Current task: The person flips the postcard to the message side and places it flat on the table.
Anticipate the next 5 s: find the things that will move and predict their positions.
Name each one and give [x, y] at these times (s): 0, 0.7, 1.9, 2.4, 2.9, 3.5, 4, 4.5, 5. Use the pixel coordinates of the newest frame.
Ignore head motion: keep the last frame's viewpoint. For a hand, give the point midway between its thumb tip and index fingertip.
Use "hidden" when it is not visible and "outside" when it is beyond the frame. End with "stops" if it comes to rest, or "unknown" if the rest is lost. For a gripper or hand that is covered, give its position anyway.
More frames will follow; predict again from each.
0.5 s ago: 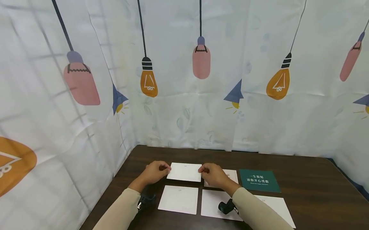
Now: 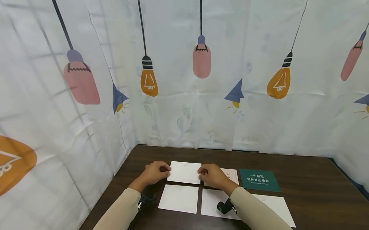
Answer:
left hand: [164, 174] [163, 177] [163, 176] [167, 171] [177, 172] [186, 174] [190, 175] [195, 175] [198, 175]
right hand: [193, 178] [192, 180] [192, 179] [197, 176] [202, 177] [209, 177] [215, 178] [222, 178] [226, 178]

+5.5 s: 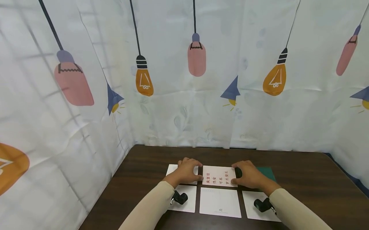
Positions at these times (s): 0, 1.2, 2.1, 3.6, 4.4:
left hand: [197, 174] [199, 175] [199, 174] [197, 166] [196, 172]
right hand: [227, 177] [228, 178] [229, 177] [230, 170] [231, 177]

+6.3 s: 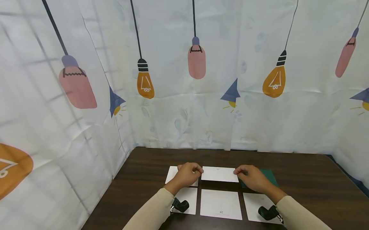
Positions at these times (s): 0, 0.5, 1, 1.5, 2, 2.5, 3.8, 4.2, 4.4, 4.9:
left hand: [196, 174] [199, 177] [200, 180] [200, 181] [200, 181] [200, 180] [220, 182] [226, 181] [228, 181] [233, 181]
right hand: [232, 176] [230, 179] [230, 181] [230, 182] [229, 183] [230, 183] [245, 182] [249, 181] [251, 180] [257, 179]

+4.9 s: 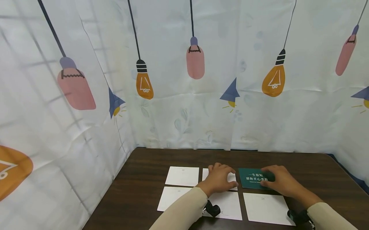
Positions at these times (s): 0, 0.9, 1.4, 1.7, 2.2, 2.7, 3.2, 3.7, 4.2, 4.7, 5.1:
left hand: [232, 181] [237, 179] [237, 177] [236, 177] [236, 177] [237, 178] [237, 176] [237, 175] [237, 171] [235, 176] [234, 177]
right hand: [257, 179] [265, 178] [267, 178] [267, 179] [267, 178] [267, 178] [267, 177] [268, 175] [271, 172] [271, 179] [273, 180]

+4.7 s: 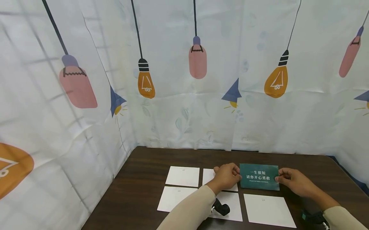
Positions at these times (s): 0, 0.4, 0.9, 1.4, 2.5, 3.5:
left hand: [236, 177] [235, 177] [235, 177] [235, 178] [238, 181] [240, 185]

